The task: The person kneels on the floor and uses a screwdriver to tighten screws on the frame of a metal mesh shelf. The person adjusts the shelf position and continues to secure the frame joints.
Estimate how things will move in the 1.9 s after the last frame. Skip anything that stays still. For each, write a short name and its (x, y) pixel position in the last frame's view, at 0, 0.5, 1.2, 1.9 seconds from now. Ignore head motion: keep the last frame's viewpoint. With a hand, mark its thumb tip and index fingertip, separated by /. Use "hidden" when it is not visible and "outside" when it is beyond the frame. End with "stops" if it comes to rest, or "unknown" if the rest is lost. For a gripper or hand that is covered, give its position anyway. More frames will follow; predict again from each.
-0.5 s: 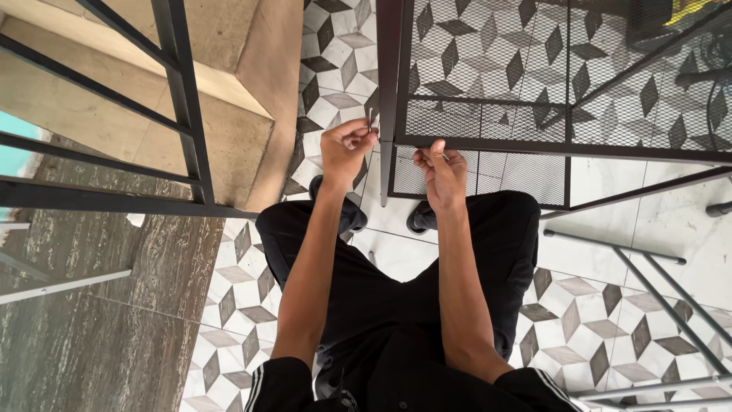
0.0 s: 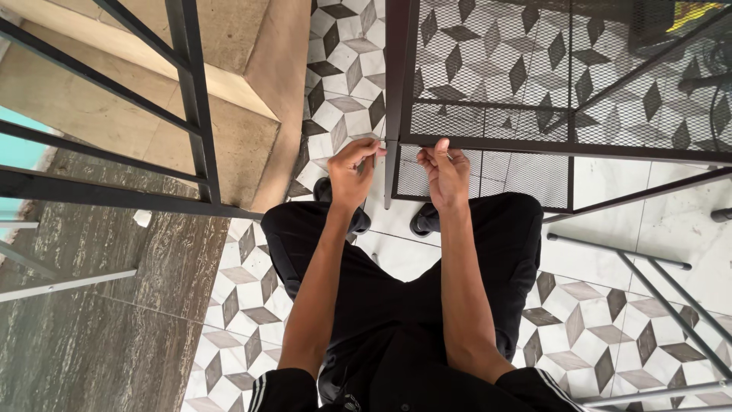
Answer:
left hand: (371, 152)/(380, 144) (378, 143)/(381, 137) (382, 132)/(380, 125) (365, 137)/(377, 141)

